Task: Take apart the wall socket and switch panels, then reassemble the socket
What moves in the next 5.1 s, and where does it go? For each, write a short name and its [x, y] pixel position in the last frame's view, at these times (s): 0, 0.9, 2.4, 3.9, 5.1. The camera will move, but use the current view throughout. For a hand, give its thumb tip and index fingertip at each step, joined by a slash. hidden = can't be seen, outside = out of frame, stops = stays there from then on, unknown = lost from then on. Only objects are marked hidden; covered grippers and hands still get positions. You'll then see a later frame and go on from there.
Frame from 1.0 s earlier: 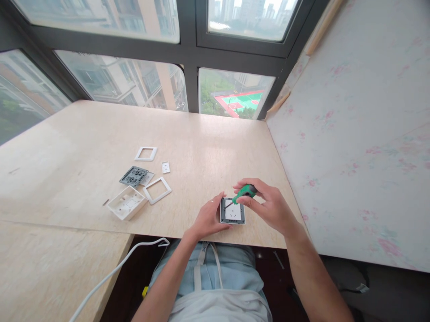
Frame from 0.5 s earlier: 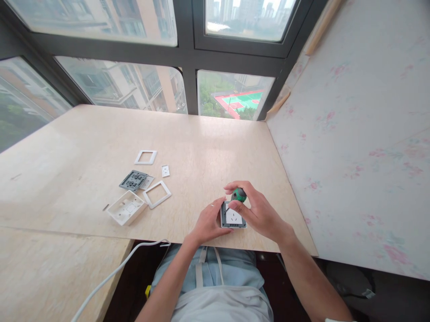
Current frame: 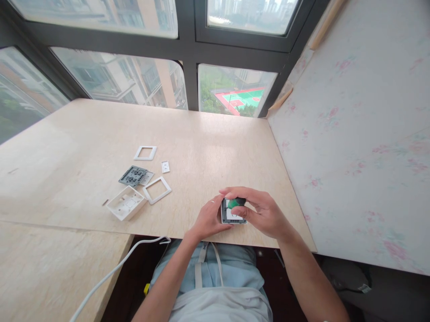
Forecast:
green-handled screwdriver: [234, 204] [266, 210] [267, 225] [267, 226] [260, 236]
left hand: [234, 225]/[228, 198] [232, 226]/[226, 193] [225, 225]/[222, 210] [223, 222]/[221, 207] [229, 222]/[223, 196]
right hand: [233, 210]/[227, 199] [270, 178]/[267, 173] [240, 213]/[247, 210] [241, 211]/[246, 208] [247, 198]/[249, 204]

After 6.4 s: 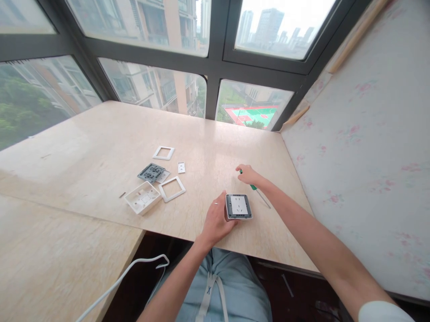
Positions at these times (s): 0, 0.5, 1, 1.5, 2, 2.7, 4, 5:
green-handled screwdriver: [254, 187] [246, 181] [248, 186] stops
thin white cover frame: [172, 189] [172, 189] [172, 189] [172, 189] [172, 189] [172, 189] [192, 186] [239, 205]
left hand: [237, 220]/[226, 191] [235, 218]/[227, 192] [242, 233]/[228, 192] [241, 238]/[228, 192] [238, 233]/[232, 196] [219, 216]/[223, 217] [222, 215]/[222, 216] [235, 219]/[227, 187]
right hand: [239, 178]/[236, 171] [244, 182]/[240, 173] [258, 197]/[254, 188] [241, 192]/[238, 187] [218, 191]/[213, 187] [174, 180]/[169, 177] [195, 199]/[191, 172] [242, 217]/[241, 190]

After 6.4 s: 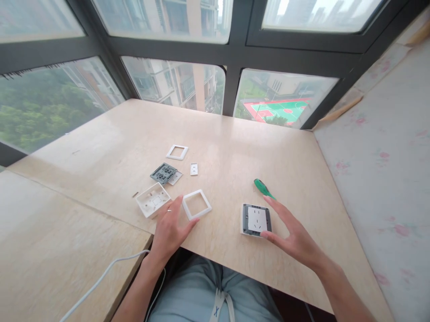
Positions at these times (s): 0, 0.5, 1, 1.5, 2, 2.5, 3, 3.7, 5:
wide white cover frame: [177, 152] [177, 152] [177, 152] [178, 153] [183, 148] [241, 160] [269, 218] [265, 216] [258, 219]
left hand: [196, 217]/[183, 195] [181, 211]/[179, 197] [186, 155]/[168, 142] [182, 161]/[168, 148] [183, 160]/[175, 134] [232, 175]/[236, 138] [252, 231]/[270, 192] [274, 241]/[250, 209] [255, 239]/[251, 195]
right hand: [264, 231]/[267, 198] [279, 238]/[282, 213] [285, 240]/[287, 222] [284, 241]/[287, 222] [284, 239]/[287, 220] [285, 237]/[289, 219] [291, 240]/[297, 219] [278, 239]/[288, 204] [269, 238]/[270, 205]

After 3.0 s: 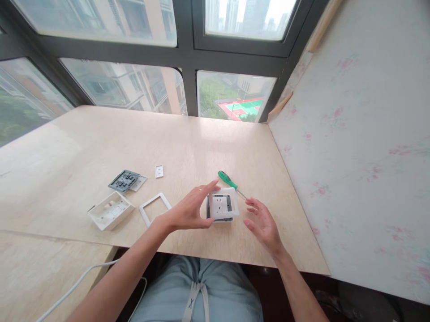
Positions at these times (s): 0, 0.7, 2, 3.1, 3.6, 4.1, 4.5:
left hand: [212, 219]/[219, 180] [226, 222]/[199, 197] [216, 225]/[210, 187] [219, 224]/[212, 191] [219, 223]/[214, 191] stops
right hand: [247, 218]/[251, 199] [227, 218]/[236, 187] [229, 221]/[229, 192] [231, 221]/[228, 195] stops

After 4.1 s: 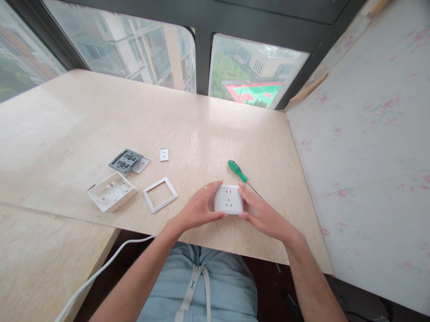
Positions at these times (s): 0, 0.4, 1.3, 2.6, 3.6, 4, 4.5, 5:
wall socket in white box: [229, 199] [229, 199] [228, 201] [281, 219] [314, 217] stops
wide white cover frame: [229, 199] [229, 199] [228, 200] [282, 217] [317, 217] stops
left hand: [227, 215]/[223, 182] [227, 217]/[225, 184] [227, 217]/[222, 183] [282, 243]/[267, 193] [308, 232]/[308, 197] [309, 234]/[303, 196] [231, 231]/[234, 219] [161, 223]/[164, 225]
right hand: [241, 213]/[238, 186] [240, 215]/[236, 186] [240, 216]/[234, 189] [296, 239]/[291, 223] [310, 244]/[309, 228] [311, 245]/[311, 231] [287, 239]/[281, 241] [150, 204]/[156, 206]

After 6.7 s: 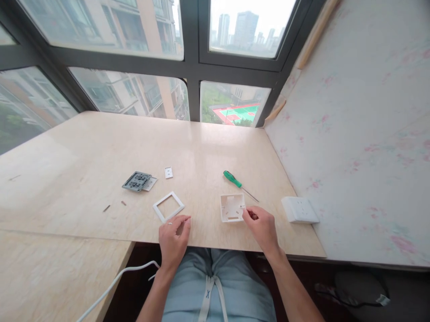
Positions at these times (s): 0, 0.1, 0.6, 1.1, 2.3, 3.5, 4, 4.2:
dark grey switch mechanism: [137, 182] [137, 182] [137, 182] [137, 182] [137, 183] [197, 188] [225, 204] [227, 205]
left hand: [189, 220]/[191, 219] [195, 219]/[196, 219] [201, 215]/[203, 215] [208, 216]/[210, 216] [142, 186]/[116, 181] [194, 201]/[179, 170] [223, 218]/[217, 183] [224, 219]/[218, 184]
right hand: [245, 211]/[244, 215] [246, 212]/[244, 217] [248, 208]/[245, 210] [250, 217]/[247, 214] [236, 228]/[244, 205] [239, 223]/[244, 204] stops

